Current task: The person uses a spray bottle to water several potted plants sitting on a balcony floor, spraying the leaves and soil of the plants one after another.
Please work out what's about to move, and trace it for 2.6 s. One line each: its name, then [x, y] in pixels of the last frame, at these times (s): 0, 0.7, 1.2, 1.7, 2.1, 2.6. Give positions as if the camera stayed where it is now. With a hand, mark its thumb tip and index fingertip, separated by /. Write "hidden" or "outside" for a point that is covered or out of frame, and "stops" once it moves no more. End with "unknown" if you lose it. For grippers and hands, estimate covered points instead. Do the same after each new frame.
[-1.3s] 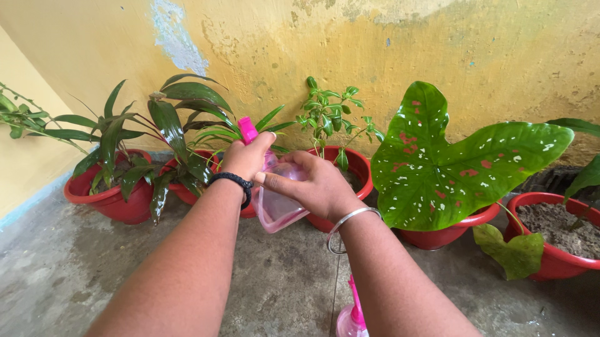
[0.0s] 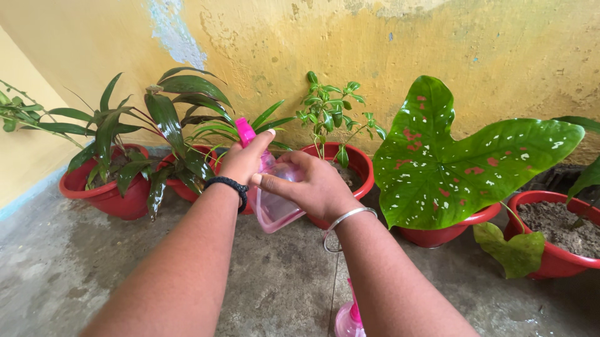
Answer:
pink spray bottle: [274, 185] [277, 180] [270, 176] [259, 188] [261, 196] [274, 218]
left hand: [269, 132]/[264, 145] [267, 127]/[278, 141] [258, 145]/[275, 160] [240, 166]/[262, 177] [245, 171]/[264, 180] [271, 199]/[270, 216]
right hand: [258, 185]/[279, 167] [268, 174]/[280, 167] [264, 165]/[277, 161] [255, 171]/[266, 177] [258, 163]/[257, 171] [269, 153]/[271, 166]

